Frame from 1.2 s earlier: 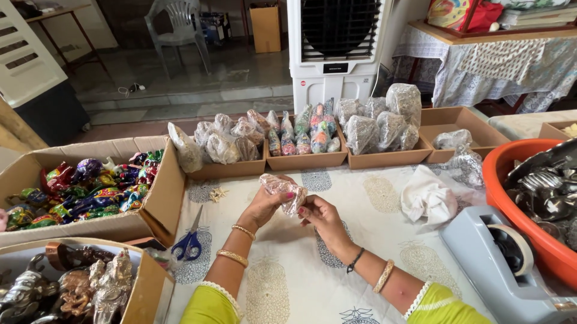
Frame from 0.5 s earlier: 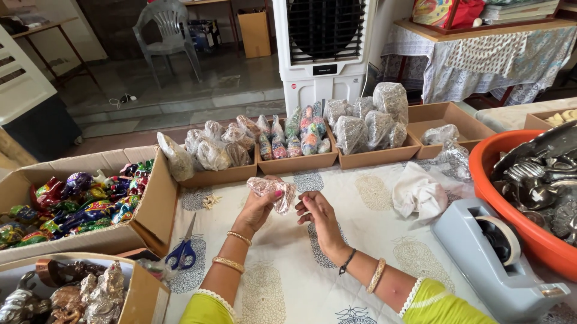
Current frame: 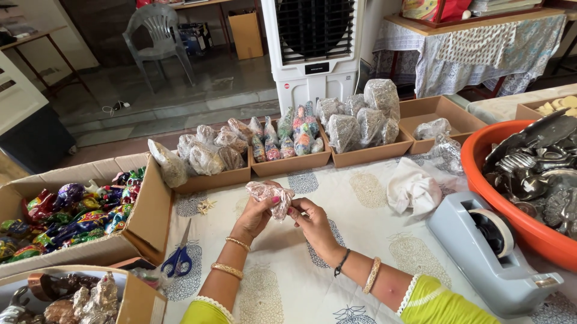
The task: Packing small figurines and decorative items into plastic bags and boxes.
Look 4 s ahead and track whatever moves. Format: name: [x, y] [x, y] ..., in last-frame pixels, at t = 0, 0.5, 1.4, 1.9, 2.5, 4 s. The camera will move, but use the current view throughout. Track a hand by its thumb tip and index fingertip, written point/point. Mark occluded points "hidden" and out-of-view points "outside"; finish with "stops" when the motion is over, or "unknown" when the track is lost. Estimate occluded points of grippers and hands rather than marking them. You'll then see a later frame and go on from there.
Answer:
small plastic-wrapped copper figurine: [272, 196] [277, 197] [295, 198] [298, 198] [298, 200] [293, 197]
left hand: [276, 198]/[277, 187] [280, 199]/[281, 187] [276, 187]/[273, 201] [296, 210]/[295, 186] [298, 211]/[298, 195] [291, 207]/[289, 192]
right hand: [287, 210]/[284, 209] [289, 210]/[303, 193] [302, 198]/[298, 188] [303, 197]/[300, 191] [301, 197]/[299, 189] [295, 210]/[294, 201]

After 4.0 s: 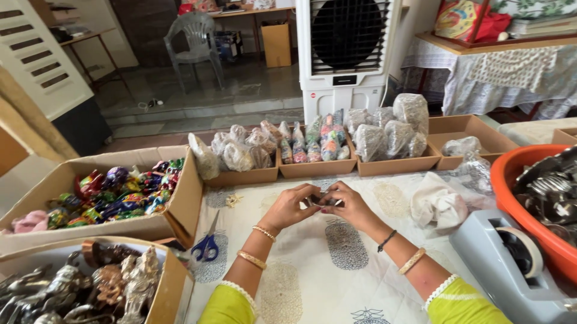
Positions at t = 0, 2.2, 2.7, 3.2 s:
small plastic-wrapped copper figurine: [321, 200] [333, 202] [324, 204] [323, 208]
left hand: [319, 208]/[318, 194] [336, 212]/[333, 198] [326, 210]/[321, 198] [323, 216]/[318, 205]

